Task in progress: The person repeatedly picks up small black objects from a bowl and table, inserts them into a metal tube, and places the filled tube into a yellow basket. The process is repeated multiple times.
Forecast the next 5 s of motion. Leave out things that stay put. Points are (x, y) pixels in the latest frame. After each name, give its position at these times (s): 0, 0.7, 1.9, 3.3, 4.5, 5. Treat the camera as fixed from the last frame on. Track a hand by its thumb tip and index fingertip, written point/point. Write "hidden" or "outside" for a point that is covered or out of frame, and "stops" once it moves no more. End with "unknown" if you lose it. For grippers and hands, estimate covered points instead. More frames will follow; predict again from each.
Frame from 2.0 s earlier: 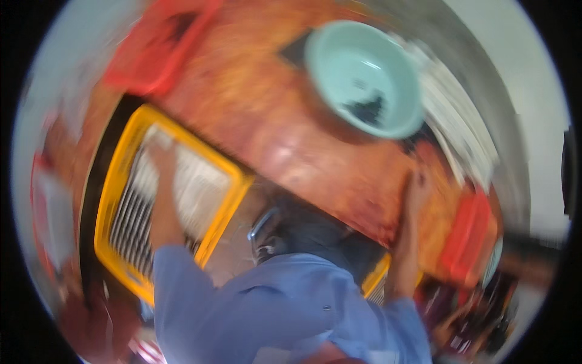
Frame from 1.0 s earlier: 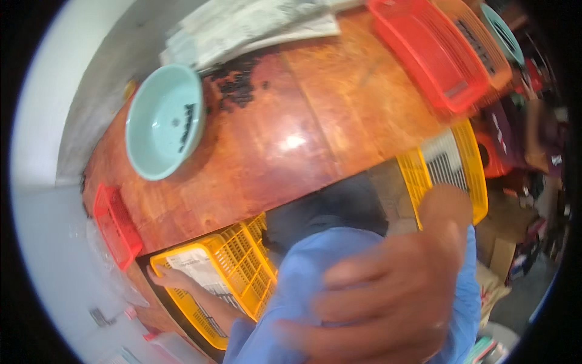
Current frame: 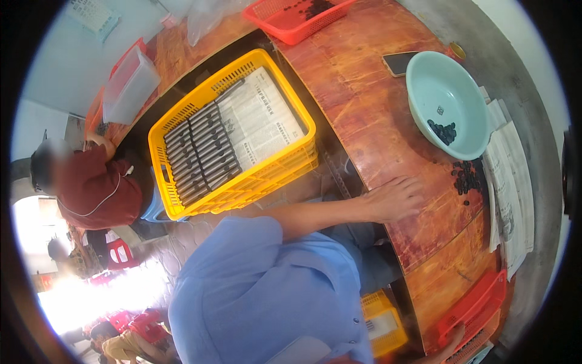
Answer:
gray metal tube: hidden (480, 275) (455, 215) (457, 201) (457, 195) (457, 196)
left hand: (415, 214)/(420, 199) (419, 215)/(427, 210) (456, 209)/(459, 211) (455, 194)/(459, 196) (457, 187)/(461, 189) (457, 187)/(461, 190)
right hand: (452, 328)/(456, 326) (472, 285)/(483, 275) (437, 229)/(448, 226) (466, 208)/(466, 207) (460, 202)/(461, 201) (456, 207)/(462, 201)

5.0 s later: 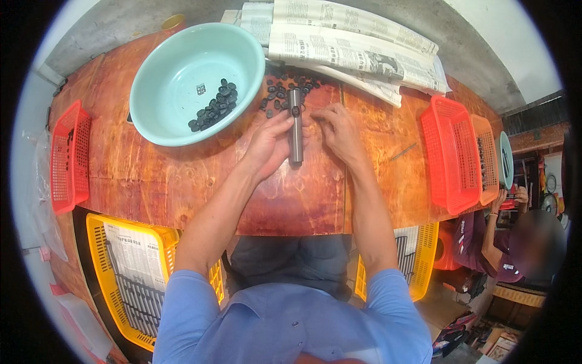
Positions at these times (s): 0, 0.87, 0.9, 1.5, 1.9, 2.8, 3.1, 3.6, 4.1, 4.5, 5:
gray metal tube: (296, 127) (300, 132) (299, 132) (297, 136) (296, 145) (300, 141) (293, 144) (298, 156) (299, 167) (301, 170) (302, 175)
left hand: (290, 117)/(301, 109) (297, 121)/(307, 112) (298, 121)/(308, 112) (294, 118)/(307, 115) (296, 118)/(310, 133) (306, 127)/(310, 139) (299, 147)/(295, 144) (302, 166)/(301, 151) (302, 177)/(304, 160) (304, 180)/(306, 163) (303, 183)/(304, 166)
right hand: (318, 124)/(316, 113) (315, 122)/(317, 110) (313, 123)/(315, 111) (304, 129)/(305, 115) (311, 121)/(310, 109) (319, 114)/(316, 99) (318, 127)/(310, 121) (320, 152)/(316, 143) (323, 168)/(324, 160) (304, 130)/(311, 126) (310, 134)/(315, 129)

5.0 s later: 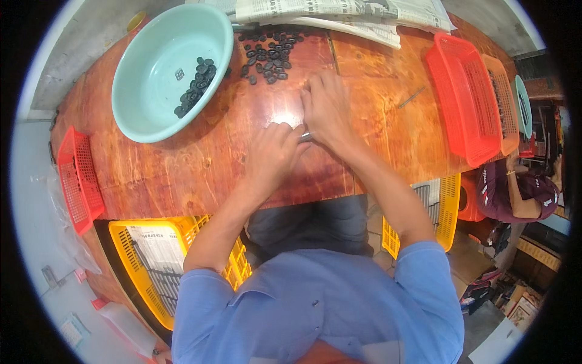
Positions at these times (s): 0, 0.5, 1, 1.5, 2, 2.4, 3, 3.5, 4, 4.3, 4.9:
gray metal tube: (302, 138) (303, 140) (303, 134) (303, 139) (266, 154) (252, 164) (177, 207) (142, 232) (154, 249) stops
left hand: (305, 146)/(302, 128) (305, 150)/(304, 131) (305, 142)/(299, 127) (304, 143)/(299, 128) (254, 125)/(276, 126) (240, 133)/(260, 137) (152, 187)/(175, 180) (136, 228)/(140, 222) (152, 250)/(156, 249) (147, 251)/(153, 250) (150, 250)/(156, 246)
right hand: (303, 93)/(309, 86) (308, 97)/(310, 91) (300, 94)/(304, 88) (300, 91)/(306, 86) (424, 110)/(371, 104) unknown

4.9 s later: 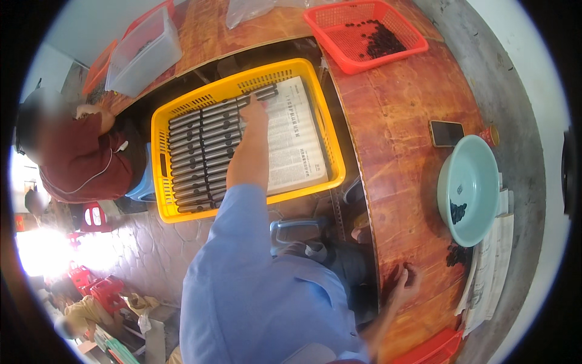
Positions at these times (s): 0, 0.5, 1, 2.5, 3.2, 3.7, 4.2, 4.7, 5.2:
red plastic basket: (429, 350) (429, 350) (429, 350) (429, 350) (429, 350) (429, 350) (424, 346) (477, 343) (466, 343)
left hand: (253, 96)/(256, 102) (257, 96)/(260, 102) (256, 95)/(256, 101) (269, 130)/(254, 116) (354, 136)/(357, 115) (402, 261)/(412, 258) stops
right hand: (405, 269)/(407, 266) (405, 268)/(407, 265) (405, 267)/(407, 264) (399, 265)/(401, 264) (396, 278)/(400, 275) (408, 347)/(414, 352) outside (451, 350)/(455, 345) (453, 345)/(452, 341)

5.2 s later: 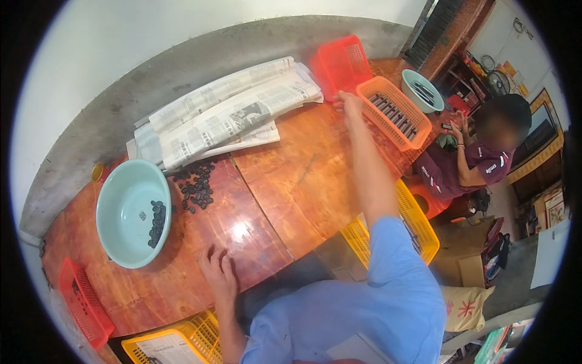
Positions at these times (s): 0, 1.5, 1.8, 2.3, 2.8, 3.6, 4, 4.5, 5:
orange plastic basket: (394, 113) (358, 150) (351, 147) stops
gray metal tube: (376, 98) (376, 98) (376, 98) (376, 98) (365, 97) (348, 95) (280, 181) (239, 223) (234, 227)
left hand: (226, 258)/(223, 251) (226, 256)/(224, 249) (225, 255)/(223, 249) (225, 254)/(223, 248) (229, 253)/(225, 247) (233, 250)/(229, 245) (238, 245)/(233, 233) (228, 227)/(228, 218) (222, 227)/(226, 219)
right hand: (346, 90)/(342, 93) (350, 173)/(352, 172) (338, 175)/(343, 171) (326, 126)/(322, 122) (319, 125)/(319, 126) (344, 100)/(347, 91) (300, 191)/(299, 183) (254, 241)/(253, 235) (248, 242)/(245, 240)

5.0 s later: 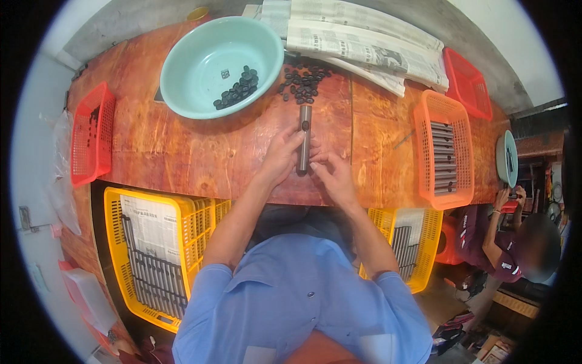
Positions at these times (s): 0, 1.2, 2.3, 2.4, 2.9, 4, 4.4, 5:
gray metal tube: (304, 140) (299, 137) (301, 140) (301, 140) (299, 150) (324, 169) (319, 162) (305, 147)
small black oval button: hidden (322, 118) (306, 127) (306, 127) hidden hidden hidden hidden
left hand: (302, 132)/(309, 128) (298, 127)/(305, 122) (300, 128)/(308, 117) (299, 128)/(307, 117) (304, 141)/(308, 134) (325, 171)/(331, 158) (319, 168)/(319, 148) (302, 156)/(309, 138)
right hand: (315, 162)/(314, 158) (327, 119)/(323, 113) (311, 133)/(311, 123) (310, 133)/(310, 124) (314, 144)/(313, 132) (335, 155)/(331, 153) (337, 149)/(331, 141) (326, 145)/(323, 134)

